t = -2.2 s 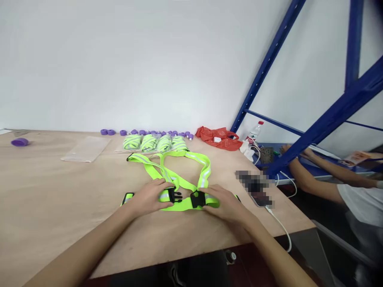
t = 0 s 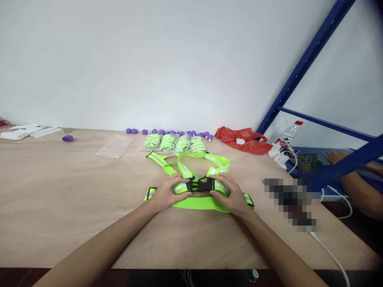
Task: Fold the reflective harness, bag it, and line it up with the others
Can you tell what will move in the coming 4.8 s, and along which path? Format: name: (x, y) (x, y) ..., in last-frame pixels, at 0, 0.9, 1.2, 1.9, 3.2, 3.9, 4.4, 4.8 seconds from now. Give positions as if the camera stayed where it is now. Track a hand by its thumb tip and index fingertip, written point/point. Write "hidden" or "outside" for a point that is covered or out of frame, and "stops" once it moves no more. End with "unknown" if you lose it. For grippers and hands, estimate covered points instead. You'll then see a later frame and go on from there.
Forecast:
neon yellow reflective harness with black buckle: (195, 179) (194, 185) (195, 190) (195, 203) (196, 215) (198, 213) (196, 213) (196, 215)
left hand: (191, 192)/(190, 182) (152, 206)/(159, 192) (153, 207)/(157, 192) (135, 226)/(145, 207) (152, 282)/(159, 238) outside/(225, 256) (221, 270)/(225, 260) (222, 279)/(227, 260)
right hand: (211, 188)/(209, 177) (249, 208)/(242, 191) (252, 215)/(244, 200) (267, 235)/(257, 216) (249, 278)/(244, 245) (226, 187)/(220, 178) (200, 158)/(203, 160) unknown

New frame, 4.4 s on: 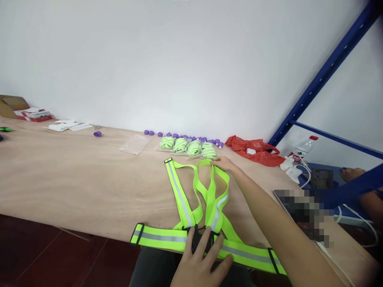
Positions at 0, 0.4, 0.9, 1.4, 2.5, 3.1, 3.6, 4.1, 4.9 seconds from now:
left hand: (226, 264)/(231, 255) (226, 273)/(232, 255) outside/(233, 258) outside/(233, 257) (230, 268)/(234, 264) (234, 265)/(235, 260) (234, 266)/(235, 257) outside/(226, 256) (215, 271)/(223, 243)

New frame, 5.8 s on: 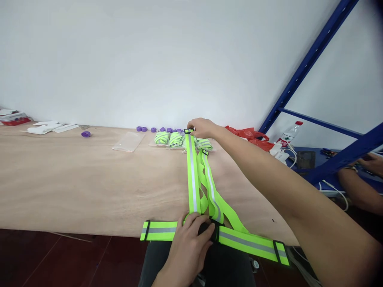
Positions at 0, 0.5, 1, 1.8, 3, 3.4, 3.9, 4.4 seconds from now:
left hand: (207, 237)/(217, 226) (211, 236)/(216, 226) (197, 218)/(202, 210) (208, 229)/(206, 206) (148, 254)/(152, 241) (153, 251)/(159, 246) (140, 229)/(141, 218) (143, 209)/(144, 202)
right hand: (193, 135)/(188, 131) (188, 143)/(182, 140) (187, 151)/(183, 147) (206, 212)/(197, 201) (273, 247)/(263, 223) (282, 242)/(270, 221) (279, 224)/(268, 205) (265, 214)/(258, 199)

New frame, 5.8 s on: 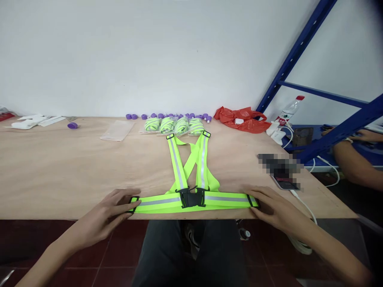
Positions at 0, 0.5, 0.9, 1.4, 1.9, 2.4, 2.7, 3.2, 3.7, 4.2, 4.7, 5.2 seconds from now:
left hand: (129, 211)/(145, 202) (125, 216)/(134, 195) (129, 206)/(117, 191) (121, 225)/(132, 211) (112, 219)/(128, 209) (140, 231)/(138, 211) (152, 222)/(149, 202) (146, 217)/(150, 201) (136, 203)/(142, 190) (215, 200)/(220, 188) (208, 211)/(212, 199) (208, 208)/(210, 202)
right hand: (251, 205)/(242, 191) (173, 232)/(170, 208) (164, 240)/(162, 210) (165, 238)/(161, 214) (168, 235)/(162, 213) (165, 237)/(161, 214) (163, 238)/(161, 214) (163, 240)/(165, 211) (170, 233)/(169, 208) (172, 234)/(171, 219) (195, 244)/(182, 237) (245, 212)/(239, 195)

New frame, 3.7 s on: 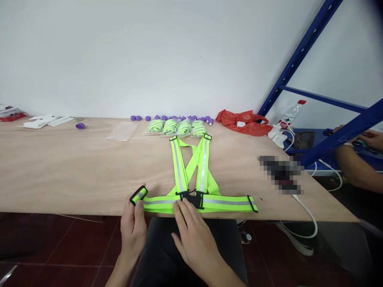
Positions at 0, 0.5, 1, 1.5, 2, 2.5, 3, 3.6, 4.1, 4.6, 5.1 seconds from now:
neon yellow reflective harness with black buckle: (191, 178) (194, 178) (195, 178) (195, 177) (193, 177) (192, 178) (191, 176) (191, 173) (193, 170) (205, 168) (199, 172)
left hand: (141, 199)/(146, 188) (216, 199)/(221, 188) (210, 210)/(213, 199) (209, 207)/(211, 201) (213, 230)/(215, 204) (210, 228)/(215, 204) (206, 231)/(210, 209) (178, 213)/(184, 196) (180, 210)/(186, 203) (196, 201)/(205, 196) (190, 212)/(199, 196)
right hand: (172, 230)/(172, 206) (174, 231)/(174, 217) (197, 240)/(184, 232) (246, 212)/(240, 196) (253, 212)/(247, 195) (226, 199)/(221, 177) (176, 213)/(169, 197) (177, 212)/(172, 196) (186, 203)/(190, 205) (213, 202)/(208, 195) (199, 214)/(196, 204)

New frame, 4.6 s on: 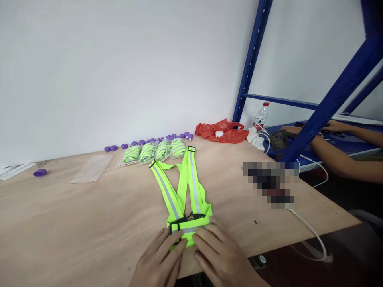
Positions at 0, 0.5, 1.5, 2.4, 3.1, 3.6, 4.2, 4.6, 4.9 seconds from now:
neon yellow reflective harness with black buckle: (184, 199) (177, 206) (181, 213) (182, 213) (185, 211) (181, 212) (181, 212) (177, 216) (178, 216)
left hand: (177, 253)/(188, 240) (172, 271)/(180, 243) (196, 274)/(190, 237) (192, 268)/(188, 239) (186, 265)/(189, 239) (172, 266)/(186, 242) (176, 267)/(187, 241) stops
right hand: (198, 249)/(190, 239) (181, 275)/(177, 258) (175, 174)/(175, 172) (160, 166)/(170, 164) (169, 163)/(175, 157) (171, 165)/(173, 162) (170, 175)/(172, 162) (184, 206)/(180, 183) (205, 277)/(198, 247)

